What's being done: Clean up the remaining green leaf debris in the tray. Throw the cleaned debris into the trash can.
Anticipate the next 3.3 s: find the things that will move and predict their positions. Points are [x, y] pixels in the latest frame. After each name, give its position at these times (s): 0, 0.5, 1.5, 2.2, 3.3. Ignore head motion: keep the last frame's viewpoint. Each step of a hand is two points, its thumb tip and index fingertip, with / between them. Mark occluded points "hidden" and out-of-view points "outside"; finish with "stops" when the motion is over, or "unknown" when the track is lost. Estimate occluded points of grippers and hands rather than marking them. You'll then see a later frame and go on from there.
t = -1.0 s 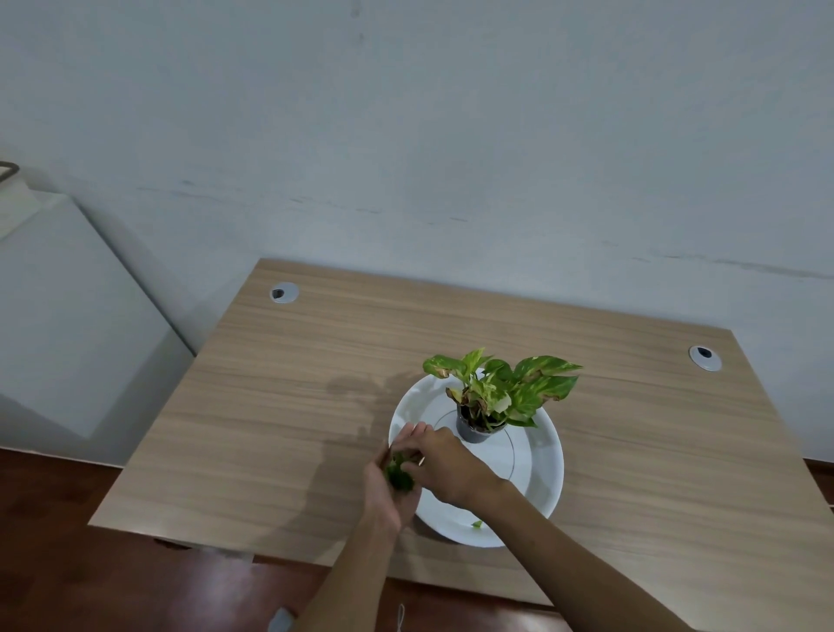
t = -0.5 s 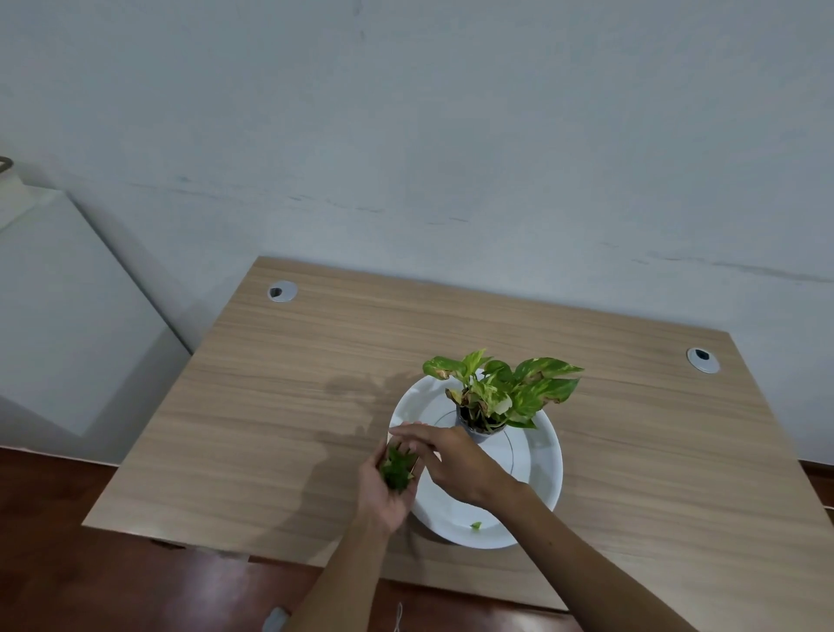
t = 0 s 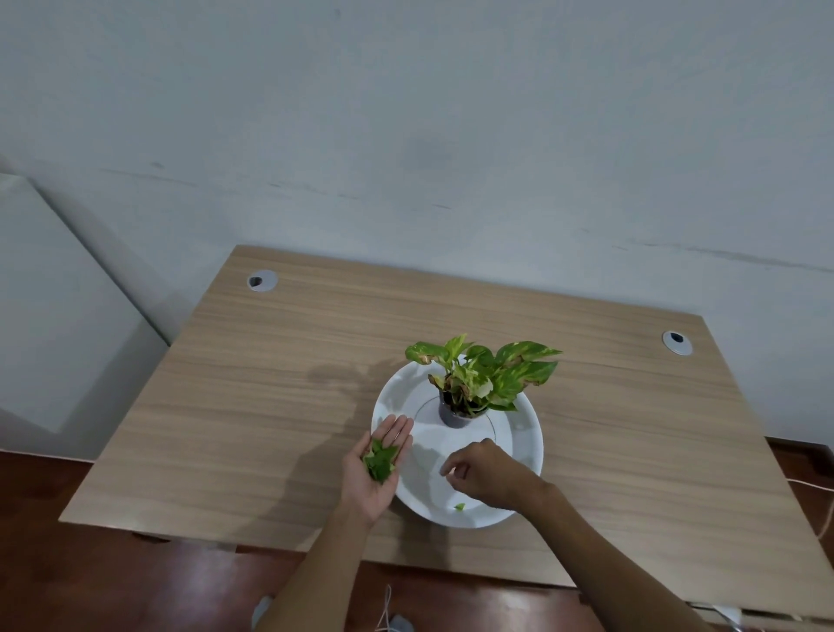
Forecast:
bunch of green leaf scraps: [379, 460] [379, 461] [382, 463] [379, 464] [154, 520]
left hand: [377, 434]/[404, 421] [380, 435]/[406, 425] [384, 437]/[408, 429] [380, 439]/[408, 428] [145, 499]/[168, 466]
right hand: [454, 477]/[444, 478] [467, 503]/[461, 496] [468, 500]/[460, 504] [391, 465]/[380, 458] [238, 486]/[241, 448]

